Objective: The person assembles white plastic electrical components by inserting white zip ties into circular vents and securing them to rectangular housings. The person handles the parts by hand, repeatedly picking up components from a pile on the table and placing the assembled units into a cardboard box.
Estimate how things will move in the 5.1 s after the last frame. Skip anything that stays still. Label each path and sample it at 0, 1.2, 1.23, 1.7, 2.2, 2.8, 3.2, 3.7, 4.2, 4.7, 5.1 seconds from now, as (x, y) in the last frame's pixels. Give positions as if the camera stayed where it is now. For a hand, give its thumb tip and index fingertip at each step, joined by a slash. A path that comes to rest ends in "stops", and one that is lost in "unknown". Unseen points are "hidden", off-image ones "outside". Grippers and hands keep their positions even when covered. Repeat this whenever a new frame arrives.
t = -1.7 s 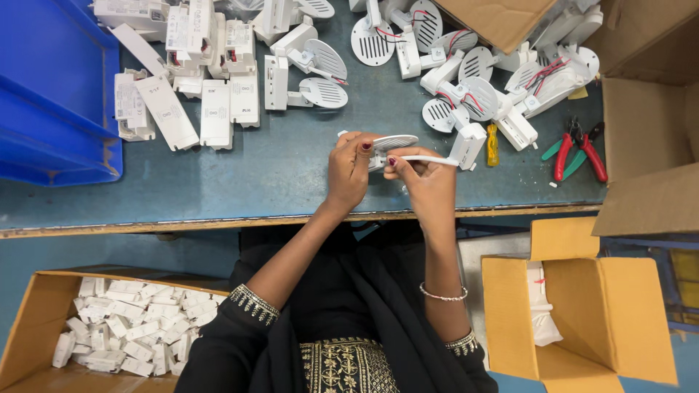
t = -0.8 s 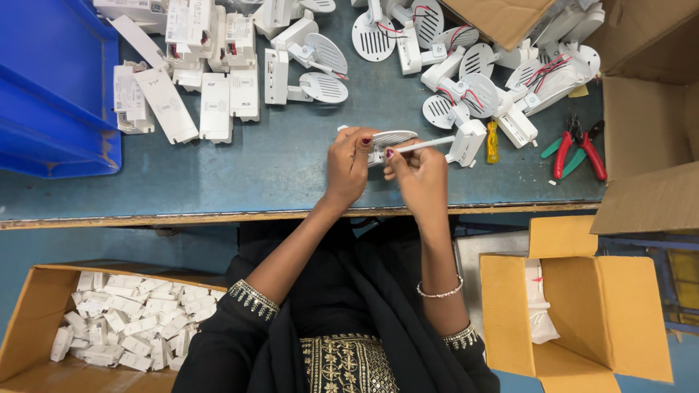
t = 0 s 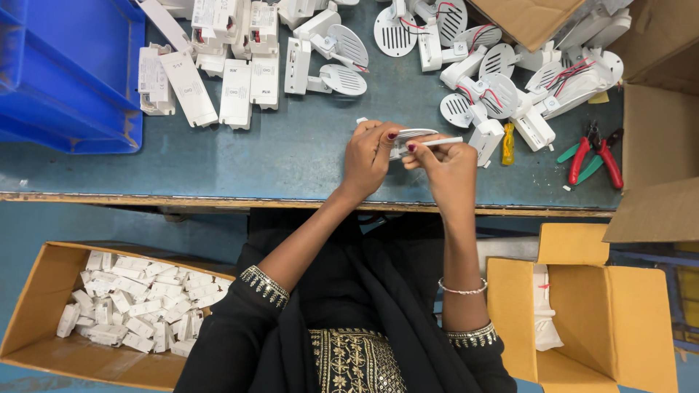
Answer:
white lamp fixture with round vent: (395, 141) (397, 141) (397, 142) (399, 142) (400, 142) (400, 145) (402, 143) (377, 56) outside stops
white lamp fixture with round vent: (395, 24) (395, 24) (395, 24) (395, 24) (395, 24) (395, 24) (395, 24) (395, 24) (395, 24) (403, 13) (410, 3)
thin white plastic sleeve: (434, 143) (424, 154) (424, 154) (432, 148) (426, 155) (423, 155) (424, 154) hidden hidden hidden hidden
left hand: (396, 130)/(406, 133) (400, 131)/(411, 133) (401, 131)/(411, 133) (402, 133)/(411, 134) (402, 133)/(412, 136) (404, 136)/(414, 138) (405, 135)/(414, 138) (346, 38)/(361, 55) outside (415, 13)/(410, 14) outside
right hand: (415, 144)/(411, 144) (410, 155)/(408, 147) (410, 156)/(408, 147) (413, 148)/(409, 150) (411, 159)/(409, 149) (414, 159)/(416, 150) (414, 155)/(413, 151) (442, 133)/(424, 133) (443, 124)/(423, 133) stops

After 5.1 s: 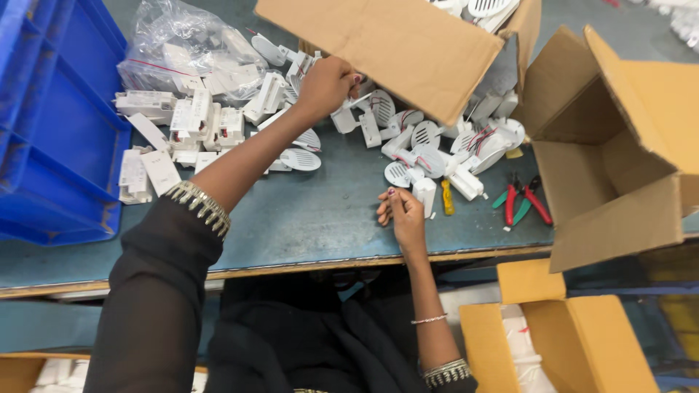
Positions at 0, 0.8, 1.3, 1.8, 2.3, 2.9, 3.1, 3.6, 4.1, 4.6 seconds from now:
white lamp fixture with round vent: (345, 109) (355, 215) (361, 216) (398, 213) (402, 211) (369, 205) (359, 203) (352, 201) (352, 202) (353, 207)
thin white plastic sleeve: hidden hidden hidden hidden hidden (470, 243) (442, 201) (427, 198) (419, 197) (420, 196)
left hand: (360, 76)/(355, 89) (365, 205)/(358, 205) (372, 224)/(377, 219) (375, 219)/(385, 214) (380, 220)/(389, 211) (376, 214)/(382, 210) (377, 212)/(382, 211) (376, 217)/(382, 214) stops
right hand: (393, 190)/(380, 199) (377, 212)/(367, 203) (378, 218)/(376, 210) (540, 333)/(544, 343) (517, 335)/(513, 340) (477, 242)/(472, 234) (432, 198)/(441, 192) (414, 196)/(419, 196) (403, 194)/(409, 194) (403, 192)/(411, 191)

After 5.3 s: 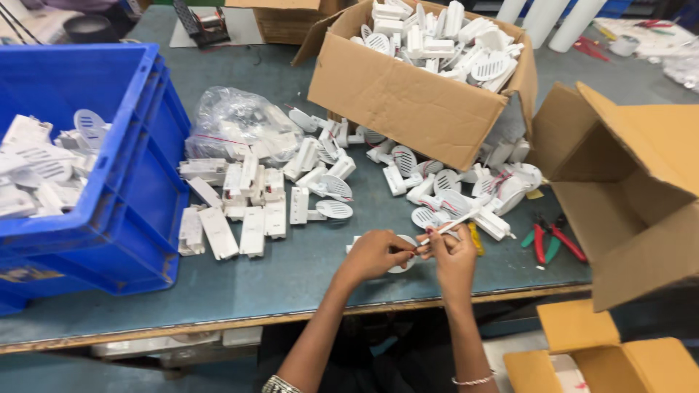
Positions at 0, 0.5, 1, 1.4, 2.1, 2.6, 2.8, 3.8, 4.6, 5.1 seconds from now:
white lamp fixture with round vent: (388, 251) (380, 247) (382, 246) (381, 246) (395, 250) (383, 263) (373, 261) (384, 259) stops
thin white plastic sleeve: (450, 225) (445, 239) (444, 235) (438, 232) (424, 239) (429, 249) (416, 267) (410, 261) (409, 254) (414, 249)
left hand: (410, 256)/(414, 255) (405, 256)/(407, 256) (406, 256)/(410, 254) (405, 258)/(409, 255) (403, 244)/(385, 208) (416, 231)/(417, 238) (396, 230)/(409, 242) (389, 239)/(409, 241) stops
right hand: (432, 229)/(435, 230) (420, 250)/(418, 242) (420, 243)/(419, 241) (415, 249)/(413, 246) (415, 248)/(413, 255) (404, 262)/(405, 261) (393, 271)/(392, 268) (398, 268)/(399, 257) (408, 265)/(403, 253) (406, 255)/(407, 250)

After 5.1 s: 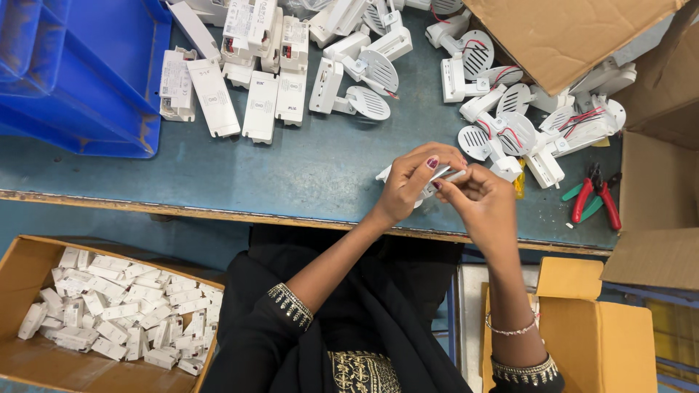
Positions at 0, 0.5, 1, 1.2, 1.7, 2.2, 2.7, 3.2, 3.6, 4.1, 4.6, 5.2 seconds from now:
thin white plastic sleeve: (451, 178) (448, 186) (442, 183) (443, 185) hidden hidden hidden hidden hidden hidden hidden (460, 192)
left hand: (433, 159)/(456, 169) (432, 158)/(455, 169) (433, 159)/(456, 167) (435, 160)/(455, 166) (434, 157)/(458, 164) (432, 158)/(456, 165) (430, 162)/(453, 167) (431, 159)/(455, 167) (434, 159)/(458, 165) (434, 160)/(461, 168) (452, 155)/(471, 165) (461, 157)/(480, 171)
right hand: (440, 183)/(442, 177) (439, 192)/(435, 183) (431, 193)/(440, 180) (438, 191)/(440, 182) (436, 190)/(438, 181) (431, 185)/(435, 177) (439, 191)/(437, 183) (436, 194)/(437, 183) (438, 193)/(438, 185) (431, 188)/(436, 189) (445, 181)/(453, 179) (455, 195)/(453, 187)

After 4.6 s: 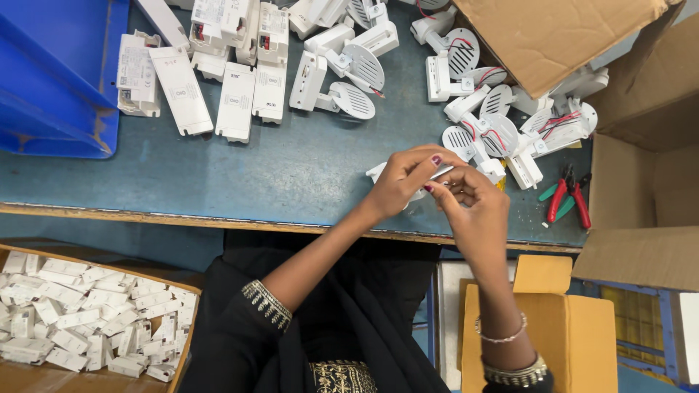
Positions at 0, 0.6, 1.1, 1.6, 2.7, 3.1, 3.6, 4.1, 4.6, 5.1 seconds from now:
white lamp fixture with round vent: (411, 177) (414, 178) (416, 178) (410, 177) (399, 111) stops
white lamp fixture with round vent: hidden hidden hidden hidden outside outside (415, 38) (372, 144) (409, 166) (387, 190)
left hand: (438, 159)/(457, 168) (447, 160)/(465, 174) (458, 159)/(467, 168) (450, 157)/(460, 170) outside outside (406, 16)/(429, 12) (379, 127)/(386, 131) (436, 174)/(437, 172) (428, 169)/(425, 170)
right hand: (431, 184)/(438, 182) (440, 198)/(438, 189) (439, 187)/(440, 192) (426, 192)/(429, 193) (439, 162)/(416, 170) (447, 162)/(422, 169) (424, 165)/(410, 165) (524, 290)/(517, 294) (473, 283)/(473, 297) (528, 313)/(536, 313)

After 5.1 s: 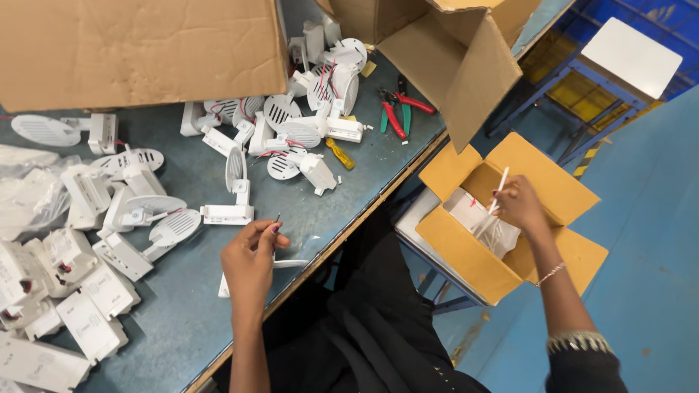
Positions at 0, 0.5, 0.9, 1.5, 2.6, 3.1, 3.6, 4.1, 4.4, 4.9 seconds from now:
white lamp fixture with round vent: (260, 273) (255, 277) (253, 282) (254, 281) (253, 284) (257, 276) (261, 271) (253, 287) (257, 307) (284, 336)
thin white plastic sleeve: (497, 194) (490, 174) (303, 187) (287, 190) (294, 202) (276, 211) (291, 217) (297, 235) (321, 259) (352, 296)
left hand: (274, 226)/(278, 224) (273, 233)/(278, 228) (271, 236)/(274, 231) (271, 237)/(275, 232) (271, 238)/(267, 239) (270, 239)/(210, 208) (256, 259)/(225, 228) (241, 291)/(228, 267) (250, 310)/(228, 286) (285, 333)/(274, 316)
right hand: (500, 195)/(506, 188) (479, 185)/(483, 175) (295, 211)/(290, 203) (275, 214)/(277, 210) (285, 225)/(280, 216) (274, 239)/(268, 237) (282, 245)/(277, 241) (289, 263)/(284, 261) (301, 287)/(296, 283) (304, 315)/(308, 304)

